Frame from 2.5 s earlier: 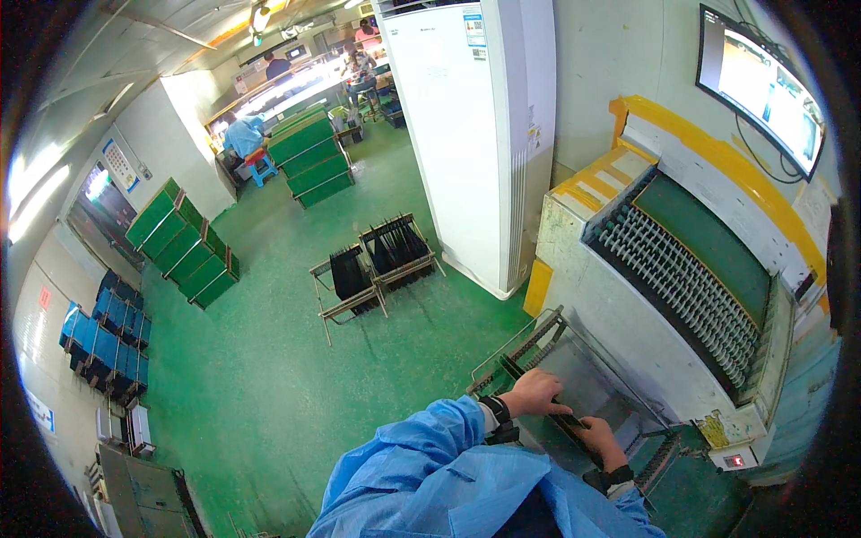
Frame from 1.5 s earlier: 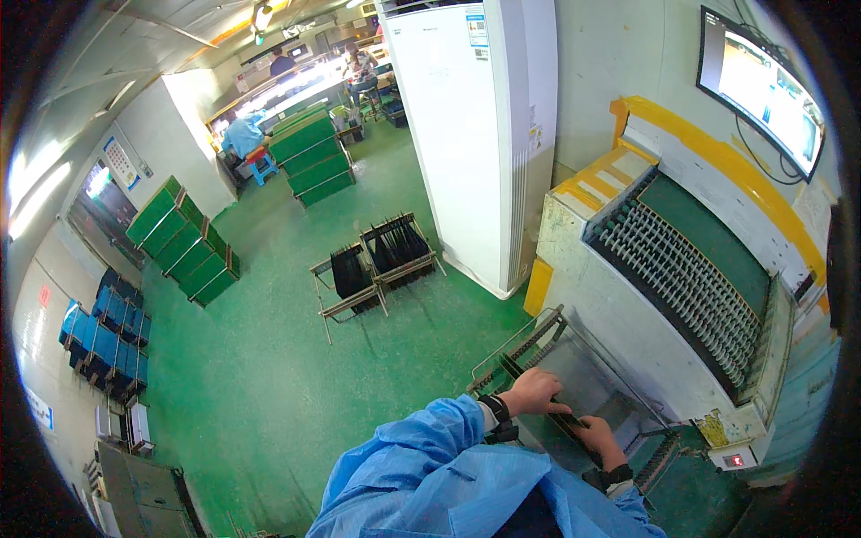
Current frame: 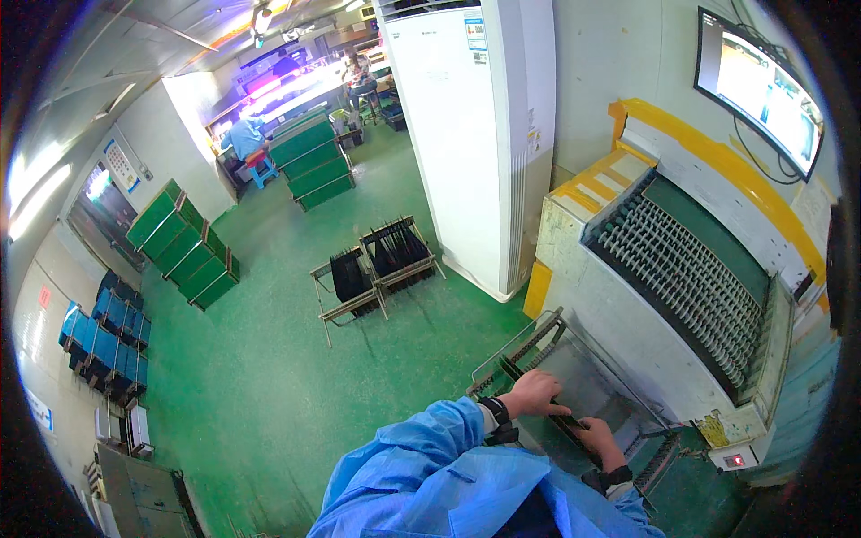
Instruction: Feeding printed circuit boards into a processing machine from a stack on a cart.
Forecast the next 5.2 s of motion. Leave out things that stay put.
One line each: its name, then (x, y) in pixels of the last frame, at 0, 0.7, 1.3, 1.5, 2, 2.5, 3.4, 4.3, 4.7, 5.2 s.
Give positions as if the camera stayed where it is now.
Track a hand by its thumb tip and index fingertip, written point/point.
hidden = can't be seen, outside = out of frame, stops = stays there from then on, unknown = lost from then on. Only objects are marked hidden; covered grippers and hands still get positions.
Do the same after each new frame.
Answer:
green printed circuit board: (561, 418) (560, 418) (559, 420) (558, 415) (559, 420) (557, 421) (571, 425) (695, 284) (715, 286) (713, 266)
left hand: (567, 414)/(548, 399) (568, 413)/(549, 399) (563, 417)/(549, 398) (558, 418)/(557, 392) (553, 415)/(556, 393) (549, 424)/(538, 409) (553, 430)/(536, 412) (560, 419)/(539, 405) stops
right hand: (572, 429)/(577, 425) (571, 428)/(576, 425) (570, 430)/(576, 425) (572, 427)/(577, 423) (572, 429)/(577, 425) (573, 427)/(580, 423) (618, 420)/(628, 417) (696, 359)/(702, 352) (704, 336)/(701, 335) (702, 308)/(692, 307)

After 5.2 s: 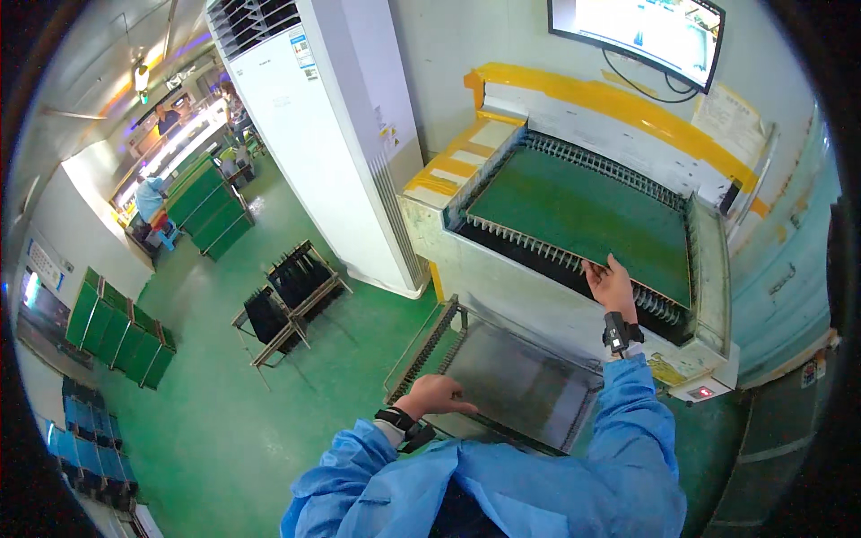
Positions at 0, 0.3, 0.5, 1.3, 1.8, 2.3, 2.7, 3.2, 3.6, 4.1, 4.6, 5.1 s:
green printed circuit board: (584, 221) (567, 205) stops
green printed circuit board: (509, 432) (509, 431) (508, 432) (510, 429) (490, 417) stops
right hand: (608, 255)/(597, 257) (604, 259)/(588, 264) (605, 253)/(590, 258) (531, 339)/(523, 343) (491, 416)/(494, 413) (488, 419)/(495, 416) (493, 420)/(497, 415) stops

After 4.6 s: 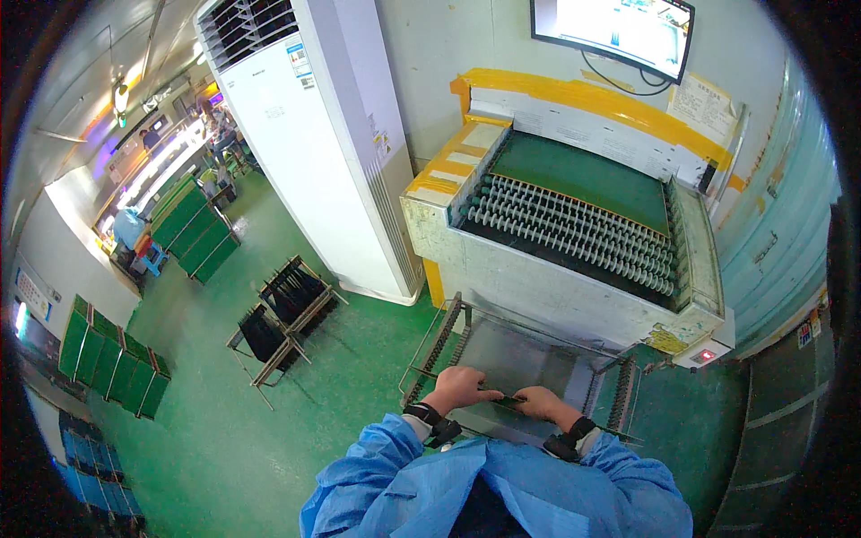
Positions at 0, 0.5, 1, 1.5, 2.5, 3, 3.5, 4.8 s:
left hand: (501, 397)/(477, 388) (501, 397)/(475, 390) (502, 397)/(476, 390) (502, 397)/(476, 388) (502, 396)/(475, 388) (502, 396)/(476, 389) (489, 401)/(483, 392) (477, 419)/(470, 408)
right hand: (513, 407)/(512, 402) (513, 407)/(513, 402) (514, 407)/(513, 402) (514, 407)/(512, 401) (513, 406)/(513, 401) (512, 407)/(515, 402) (512, 399)/(518, 394) (531, 400)/(543, 393)

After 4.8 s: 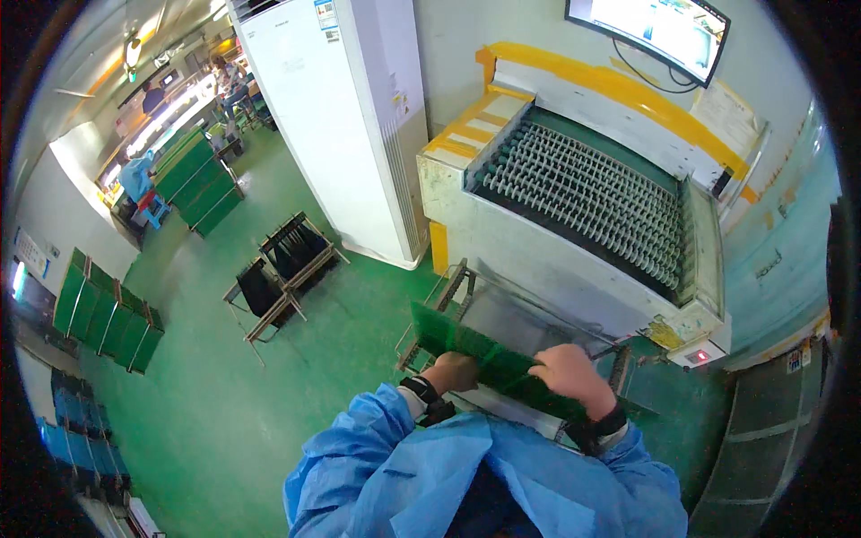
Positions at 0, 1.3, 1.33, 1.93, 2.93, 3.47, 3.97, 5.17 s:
green printed circuit board: (504, 367) (607, 202) (606, 201) (608, 178) (612, 167) (598, 156) stops
green printed circuit board: hidden (513, 401) (513, 400) (513, 394) (511, 397) (511, 396) (507, 397) (501, 379)
right hand: (531, 372)/(543, 367) (625, 255)/(625, 252) (624, 252)/(624, 250) (615, 231)/(610, 231) (595, 230)/(598, 219) (594, 237)/(599, 221) (586, 245)/(590, 233) (506, 391)/(505, 384)

